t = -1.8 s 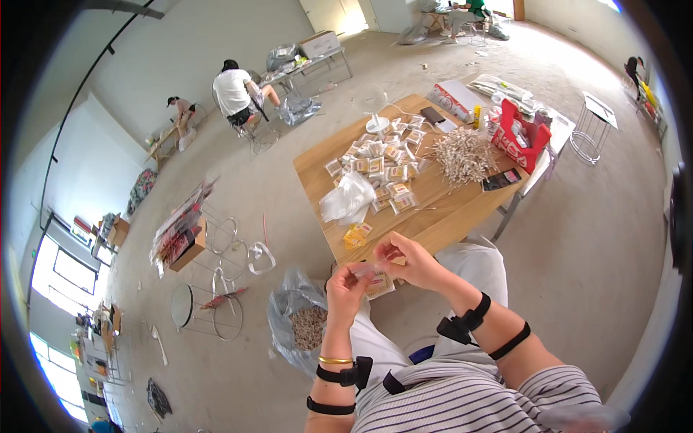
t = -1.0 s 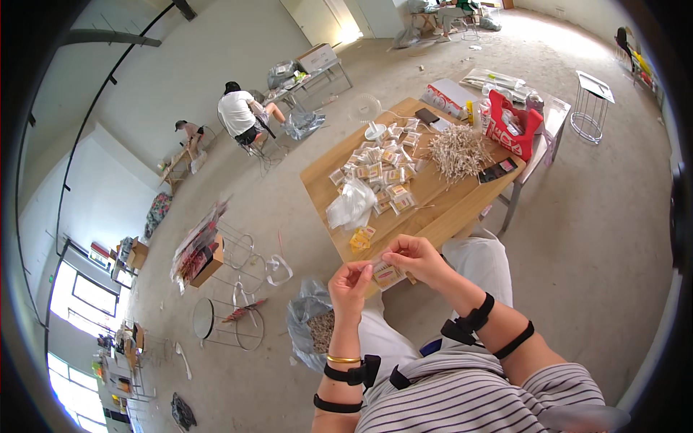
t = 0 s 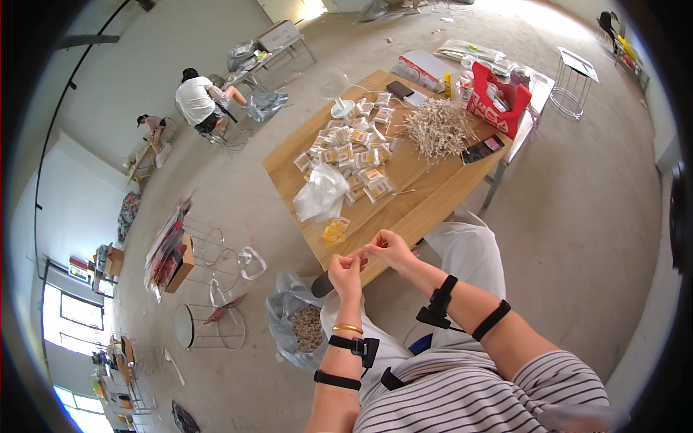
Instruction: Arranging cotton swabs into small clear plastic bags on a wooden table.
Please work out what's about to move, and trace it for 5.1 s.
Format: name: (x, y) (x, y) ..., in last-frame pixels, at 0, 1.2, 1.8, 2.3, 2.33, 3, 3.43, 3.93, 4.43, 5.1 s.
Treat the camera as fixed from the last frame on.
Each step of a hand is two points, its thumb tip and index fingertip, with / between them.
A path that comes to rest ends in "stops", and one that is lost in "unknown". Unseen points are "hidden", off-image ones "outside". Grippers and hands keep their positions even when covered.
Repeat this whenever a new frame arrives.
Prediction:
filled clear packet of cotton swabs: (362, 260) (387, 274) (364, 263) (400, 259) (395, 254) (371, 177) stops
small clear plastic bag: hidden hidden hidden hidden hidden hidden (307, 208) (294, 221) (337, 263) (334, 268)
left hand: (359, 250)/(350, 262) (392, 274)/(390, 276) (349, 265)/(353, 261) (354, 293)/(352, 288) (355, 293)/(353, 288) (315, 241)/(309, 236) (303, 224)/(298, 212) (290, 228)/(287, 230) (325, 275)/(318, 262) (322, 279)/(309, 261)
right hand: (363, 246)/(370, 245) (381, 254)/(388, 252) (386, 253)/(385, 256) (406, 253)/(407, 260) (403, 242)/(404, 251) (395, 247)/(398, 248) (397, 251)/(397, 251) (395, 249)/(397, 249) (352, 253)/(347, 262) (360, 255)/(360, 263)

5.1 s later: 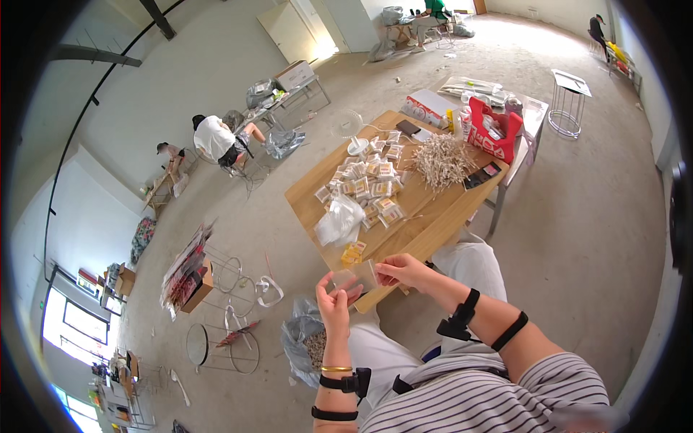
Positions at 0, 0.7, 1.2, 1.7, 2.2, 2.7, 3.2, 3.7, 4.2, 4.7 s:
small clear plastic bag: (353, 280) (365, 295) (370, 302) (374, 309) (379, 314) (363, 304) (361, 312) (330, 323) (335, 309) (342, 300)
left hand: (342, 290)/(331, 275) (369, 297)/(368, 306) (370, 306)/(376, 312) (379, 304)/(382, 307) (382, 306)/(380, 309) (389, 306)/(356, 274) (384, 317)/(362, 298) (345, 330)/(328, 318) (349, 322)/(335, 305) (356, 316)/(342, 296)
right hand: (376, 268)/(376, 276) (373, 302)/(378, 298) (376, 312)/(382, 309) (382, 311)/(387, 305) (387, 307)/(390, 305) (373, 297)/(378, 298) (373, 305)/(379, 306) (384, 310)/(386, 315) (392, 308)/(394, 313) (392, 309)/(395, 314)

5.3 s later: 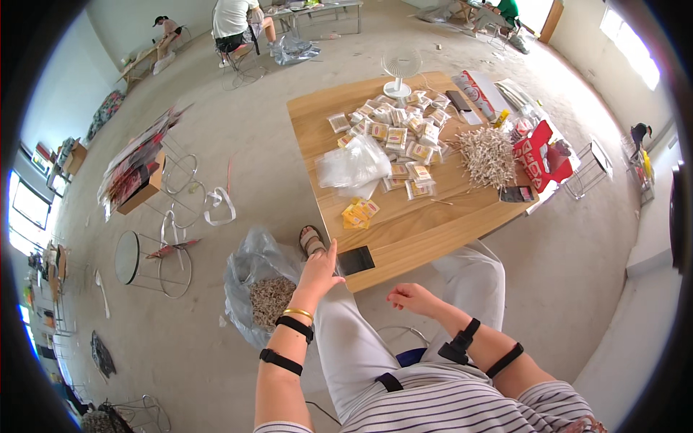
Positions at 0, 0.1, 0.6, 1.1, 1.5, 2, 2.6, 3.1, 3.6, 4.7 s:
small bunch of cotton swabs: hidden hidden hidden hidden (475, 185) (449, 214) (451, 214) (448, 220) (449, 221) (442, 219)
left hand: (342, 281)/(334, 241) (344, 281)/(334, 237) (401, 270)/(386, 240) (441, 228)/(430, 200) (442, 251)/(436, 223) (438, 253)/(434, 224) (450, 237)/(445, 208) (444, 247)/(441, 219) (443, 249)/(442, 220) (442, 243)/(440, 215)
right hand: (390, 297)/(389, 301) (390, 297)/(389, 301) (418, 258)/(419, 258) (481, 208)/(481, 200) (477, 192)/(476, 187) (452, 217)/(452, 210) (482, 205)/(491, 201) (477, 201)/(484, 196) (472, 197)/(481, 195) (450, 210)/(450, 207)

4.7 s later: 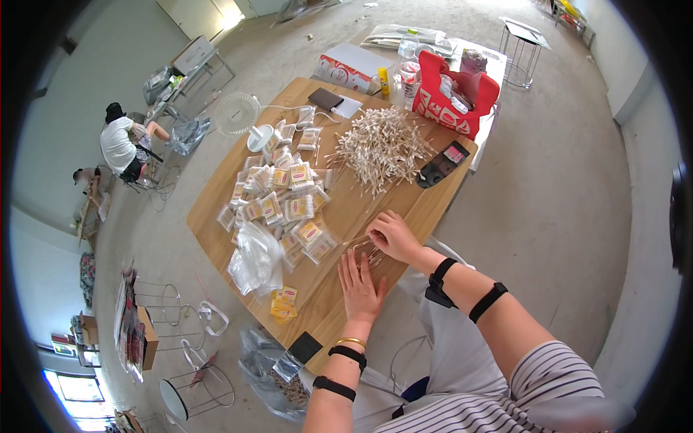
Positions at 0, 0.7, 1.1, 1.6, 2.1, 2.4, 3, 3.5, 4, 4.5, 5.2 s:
small bunch of cotton swabs: (369, 253) (370, 256) (371, 254) (365, 259) (364, 261) (362, 263) (364, 265) (365, 264) (352, 268) (358, 262) (358, 265)
left hand: (384, 277)/(363, 253) (382, 277)/(360, 255) (378, 277)/(353, 254) (375, 269)/(348, 244) (376, 272)/(351, 251) (374, 276)/(348, 257) (375, 279)/(350, 258) (382, 281)/(351, 258) (368, 279)/(337, 257) (376, 272)/(342, 254) (382, 276)/(347, 257)
right hand: (373, 237)/(371, 234) (362, 229)/(361, 227) (383, 220)/(379, 216) (355, 232)/(353, 234) (360, 233)/(356, 234) (358, 230)/(353, 234) (374, 230)/(372, 232) (374, 228)/(373, 229) (350, 255)/(343, 244) (376, 237)/(372, 228) (375, 239)/(372, 231)

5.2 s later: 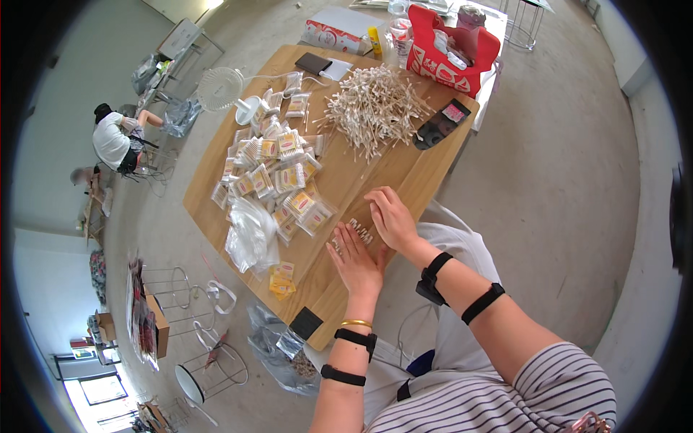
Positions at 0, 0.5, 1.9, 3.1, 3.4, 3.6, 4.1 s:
small bunch of cotton swabs: (357, 234) (357, 236) (358, 239) (352, 248) stops
left hand: (383, 245)/(345, 226) (384, 254)/(342, 233) (386, 249)/(353, 229) (361, 259)/(328, 246) (366, 258)/(335, 244) stops
right hand: (373, 207)/(369, 198) (376, 206)/(372, 198) (353, 222)/(351, 218) (371, 237)/(364, 208) (362, 206)/(361, 204) (356, 213)/(356, 212) (374, 242)/(366, 210)

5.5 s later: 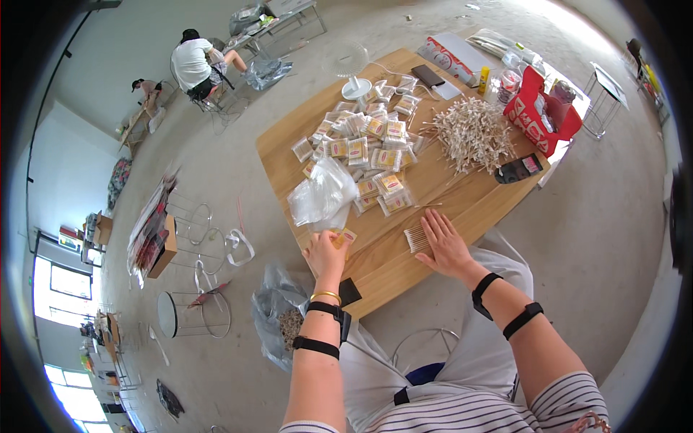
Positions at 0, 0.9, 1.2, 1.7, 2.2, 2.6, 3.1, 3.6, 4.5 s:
small bunch of cotton swabs: (418, 238) (418, 238) (418, 238) (418, 238) (406, 247) (348, 292) (337, 294) (326, 299) (321, 301)
yellow paper label: (344, 237) (386, 242) (406, 237) (407, 238) (401, 244) (349, 287) (343, 288) (338, 291) (328, 297)
left hand: (345, 240)/(333, 237) (379, 242)/(375, 237) (404, 237)/(398, 230) (394, 237)/(389, 226) (306, 308)/(303, 306) (332, 300)/(322, 303) (330, 297)/(325, 300) (330, 296)/(326, 300) (307, 290)/(317, 296)
right hand: (415, 255)/(424, 217) (411, 255)/(420, 217) (408, 257)/(417, 219) (407, 257)/(414, 220) (401, 264)/(407, 226) (353, 304)/(351, 268) (348, 301)/(344, 272) (335, 310)/(329, 282) (334, 318)/(334, 278)

